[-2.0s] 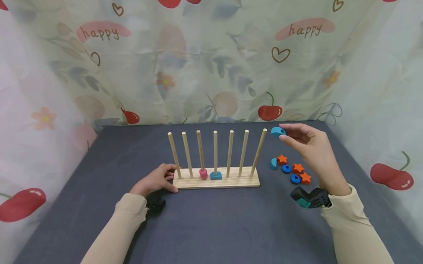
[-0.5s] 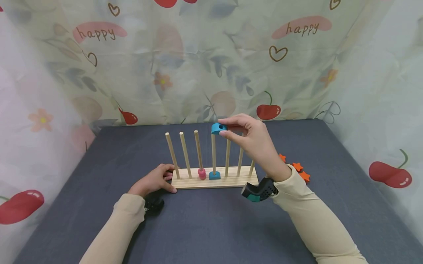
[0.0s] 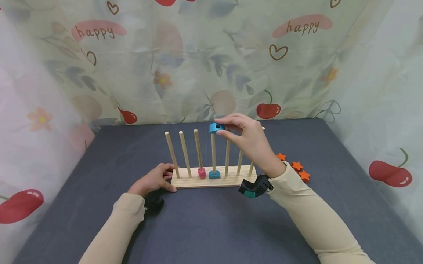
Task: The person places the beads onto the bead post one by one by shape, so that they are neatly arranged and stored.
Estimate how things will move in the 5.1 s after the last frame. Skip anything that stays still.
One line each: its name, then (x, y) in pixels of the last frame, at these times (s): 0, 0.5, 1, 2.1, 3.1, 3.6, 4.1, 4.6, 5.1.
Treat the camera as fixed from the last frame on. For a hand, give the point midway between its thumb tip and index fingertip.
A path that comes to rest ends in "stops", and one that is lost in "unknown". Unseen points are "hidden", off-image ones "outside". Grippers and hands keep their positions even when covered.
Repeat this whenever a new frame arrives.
light blue semicircle bead: (216, 128) (211, 131) (212, 132) (213, 153) (213, 171) stops
right hand: (216, 128) (212, 131) (212, 133) (215, 150) (215, 168) (216, 170) (217, 172) (228, 177) (251, 168)

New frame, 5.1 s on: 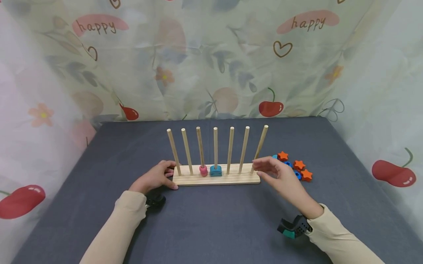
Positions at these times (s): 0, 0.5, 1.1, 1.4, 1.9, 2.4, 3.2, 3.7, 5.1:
light blue semicircle bead: (275, 157) (275, 157) (275, 157) (272, 161) (270, 162) (270, 157) (283, 123) (262, 111) (215, 126)
right hand: (253, 166) (271, 151) (268, 155) (267, 157) (265, 160) (267, 154) (277, 124) (260, 114) (216, 127)

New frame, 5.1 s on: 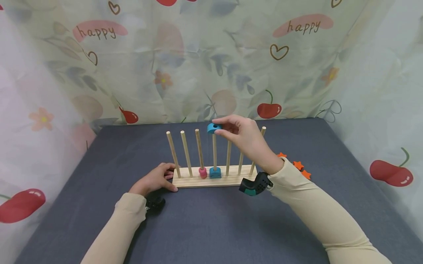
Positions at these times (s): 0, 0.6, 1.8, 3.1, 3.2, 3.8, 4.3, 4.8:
light blue semicircle bead: (213, 128) (214, 136) (215, 167) stops
right hand: (214, 129) (215, 133) (216, 162) (216, 163) (218, 163) (245, 177) (285, 177) (291, 189)

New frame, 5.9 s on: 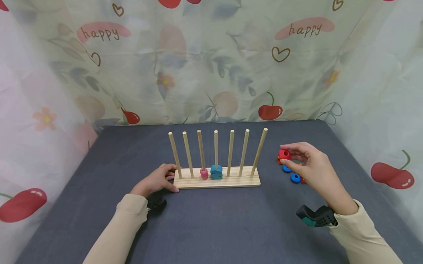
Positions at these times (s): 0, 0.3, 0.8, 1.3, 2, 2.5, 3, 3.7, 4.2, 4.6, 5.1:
red round bead: (284, 155) (275, 136) (258, 121) (237, 122) (232, 132) (232, 137) (231, 148) (230, 167) (229, 172) stops
right hand: (278, 154) (270, 138) (256, 123) (235, 125) (230, 132) (232, 134) (232, 145) (229, 162) (228, 168) stops

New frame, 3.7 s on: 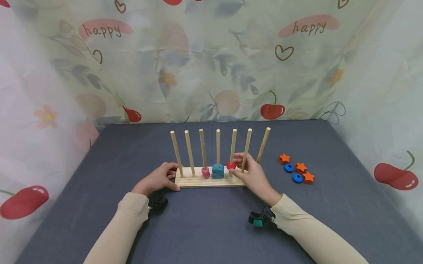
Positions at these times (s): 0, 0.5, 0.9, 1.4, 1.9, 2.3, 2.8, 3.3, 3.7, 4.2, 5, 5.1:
red round bead: (231, 166) (230, 171) stops
right hand: (231, 161) (230, 167) (230, 167) (230, 168) (230, 169) (230, 169) (241, 175) (267, 176) (292, 163) (295, 169) (291, 177) (292, 177)

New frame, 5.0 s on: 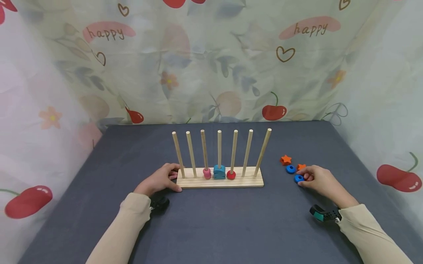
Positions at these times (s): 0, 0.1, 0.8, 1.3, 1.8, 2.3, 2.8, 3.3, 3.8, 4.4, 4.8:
blue round bead: (299, 179) (299, 178) (293, 152) (284, 127) (262, 121) (244, 126) (239, 128) (235, 133) (235, 136) (235, 149) (233, 159)
right hand: (293, 178) (294, 178) (287, 152) (280, 128) (261, 122) (242, 128) (236, 129) (234, 134) (235, 135) (234, 147) (233, 157)

